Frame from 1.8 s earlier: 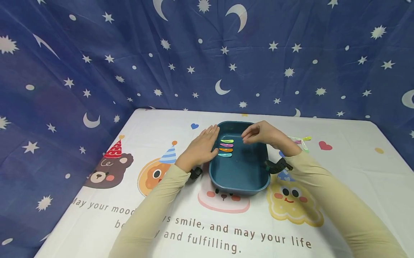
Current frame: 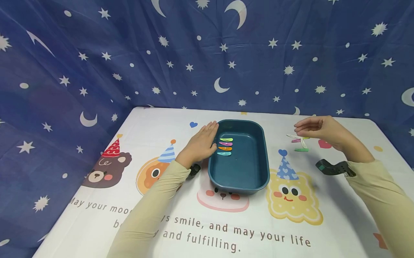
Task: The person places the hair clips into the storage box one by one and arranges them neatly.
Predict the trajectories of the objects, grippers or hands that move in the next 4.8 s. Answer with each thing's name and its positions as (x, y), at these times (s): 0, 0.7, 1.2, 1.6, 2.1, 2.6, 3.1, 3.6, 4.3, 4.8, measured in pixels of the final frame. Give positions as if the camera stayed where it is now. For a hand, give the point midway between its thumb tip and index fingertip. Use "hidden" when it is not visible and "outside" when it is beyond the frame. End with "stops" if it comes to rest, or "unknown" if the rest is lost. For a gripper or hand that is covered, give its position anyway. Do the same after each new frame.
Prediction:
right hand: (295, 133) (304, 139) (305, 141) (303, 142) (303, 143) (306, 143) stops

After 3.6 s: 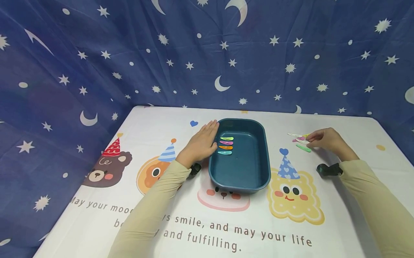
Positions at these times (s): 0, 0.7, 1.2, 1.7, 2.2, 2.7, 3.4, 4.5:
white hair clip: (303, 141) (303, 141) (303, 141) (304, 142) (304, 142) (305, 142) (306, 138) (291, 132)
right hand: (306, 143) (307, 144) (307, 145) (308, 145) (308, 144) (309, 144) (312, 141) (297, 135)

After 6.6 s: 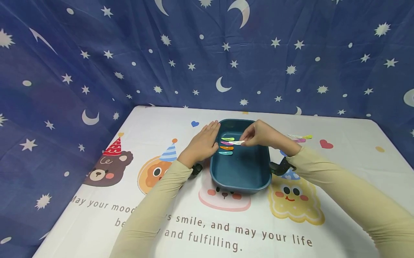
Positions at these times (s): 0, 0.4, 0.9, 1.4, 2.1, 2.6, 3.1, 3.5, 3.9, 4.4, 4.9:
white hair clip: (237, 143) (230, 144) (225, 150) (224, 155) (225, 159) stops
right hand: (242, 144) (236, 145) (230, 150) (229, 154) (229, 156) (230, 154) (233, 148) (240, 142) (252, 137) (271, 132) (292, 130)

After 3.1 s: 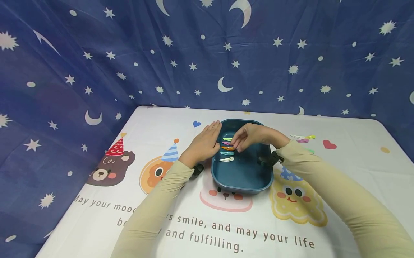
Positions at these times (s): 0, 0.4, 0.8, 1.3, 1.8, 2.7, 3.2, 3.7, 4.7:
right hand: (235, 148) (242, 142) (254, 137) (273, 133) (294, 131) (311, 140) (311, 146) (311, 148) (309, 150)

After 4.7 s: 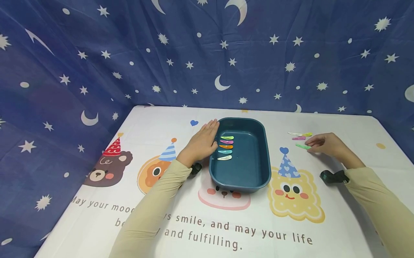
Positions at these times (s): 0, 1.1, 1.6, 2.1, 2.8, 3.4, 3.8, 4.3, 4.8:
green hair clip: (303, 147) (304, 146) (303, 146) (304, 142) (297, 135) (282, 136) (268, 138) (252, 141) (237, 147)
right hand: (306, 147) (306, 149) (307, 148) (309, 143) (301, 138) (285, 139) (272, 141) (256, 143) (242, 148)

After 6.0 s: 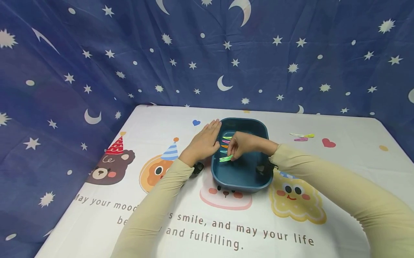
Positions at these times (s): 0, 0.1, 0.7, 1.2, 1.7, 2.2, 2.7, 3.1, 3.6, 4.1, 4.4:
green hair clip: (226, 159) (226, 160) (229, 167) (230, 167) (230, 167) stops
right hand: (230, 158) (230, 159) (231, 162) (231, 162) (232, 163) (234, 165) (235, 167) (234, 166) (233, 165) (234, 159) (236, 155)

